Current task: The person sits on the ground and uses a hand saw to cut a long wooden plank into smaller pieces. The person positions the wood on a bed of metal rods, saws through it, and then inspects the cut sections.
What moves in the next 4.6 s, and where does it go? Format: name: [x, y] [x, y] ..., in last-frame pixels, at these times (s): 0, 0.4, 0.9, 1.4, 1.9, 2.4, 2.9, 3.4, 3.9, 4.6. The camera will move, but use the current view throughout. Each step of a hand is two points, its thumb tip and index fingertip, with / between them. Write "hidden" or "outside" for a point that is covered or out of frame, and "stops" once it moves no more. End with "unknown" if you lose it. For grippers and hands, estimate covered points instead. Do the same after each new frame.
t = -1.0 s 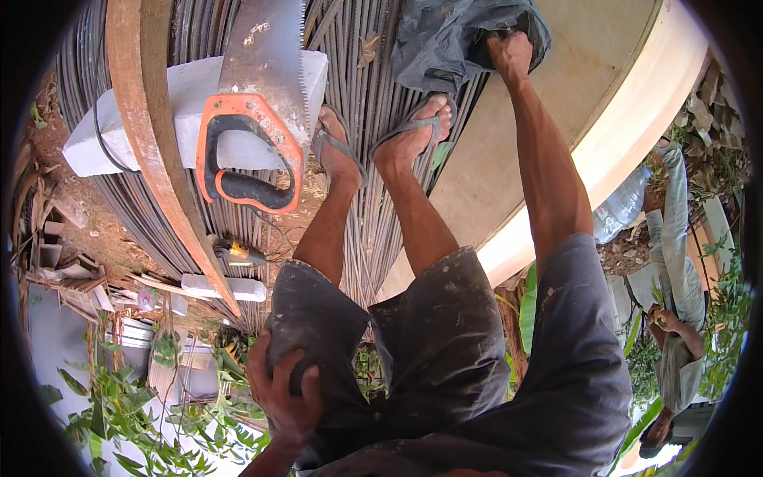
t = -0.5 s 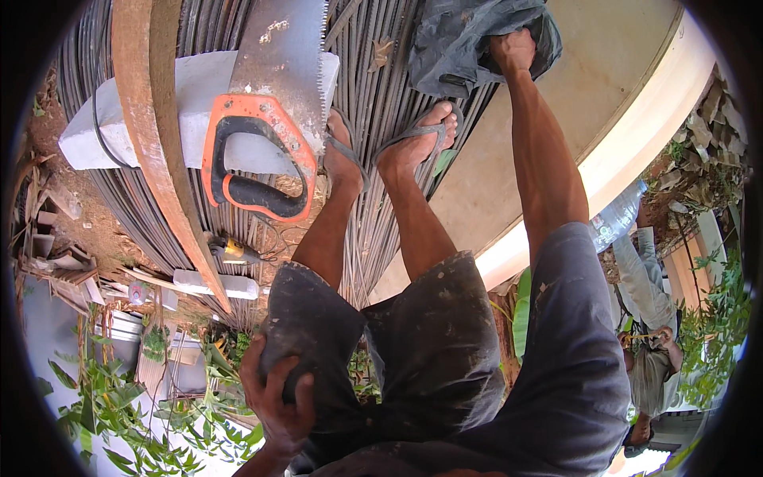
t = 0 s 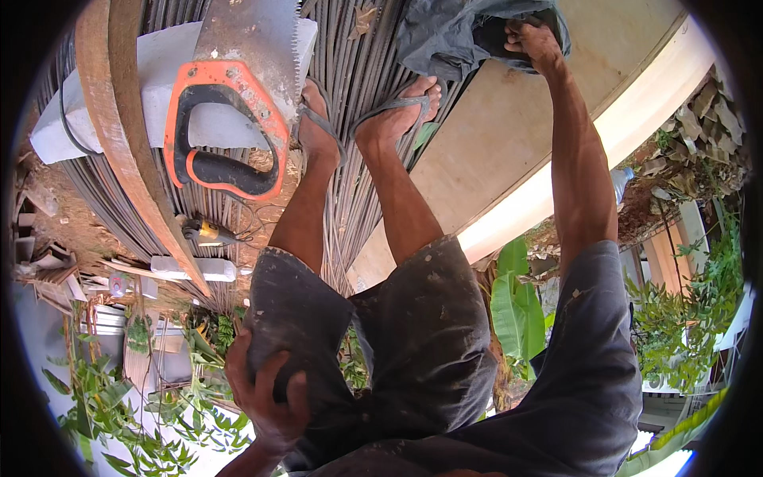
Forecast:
small bunch of metal nails: hidden hidden hidden hidden [372, 339] outside hidden hidden hidden hidden
left hand: [297, 374]/[281, 357] [296, 375]/[278, 357] [297, 376]/[280, 360] [334, 370]/[315, 353] [342, 383]/[337, 354] outside unknown
right hand: [509, 21]/[503, 24] [511, 25]/[516, 23] [499, 12]/[517, 17] [510, 31]/[514, 32] [363, 347]/[365, 334] outside unknown

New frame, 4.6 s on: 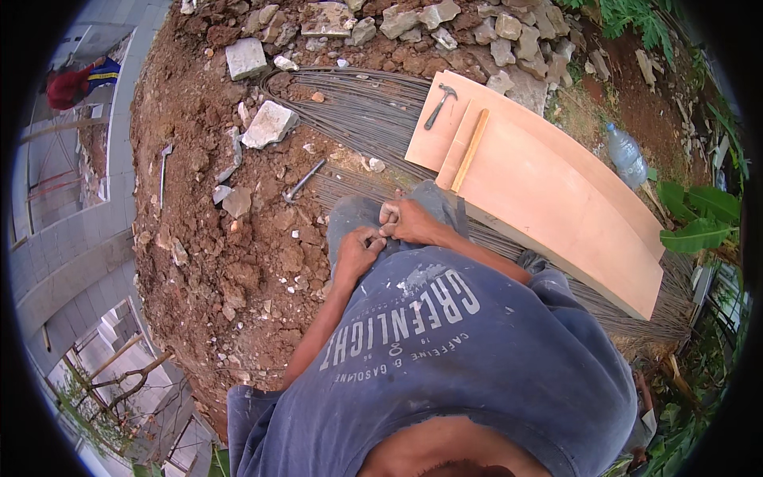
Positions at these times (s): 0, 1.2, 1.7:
left hand: [382, 243]/[379, 238] [324, 94]/[323, 94] [328, 89]/[327, 88]
right hand: [382, 231]/[387, 224] [363, 117]/[356, 126] [364, 141]/[357, 146]

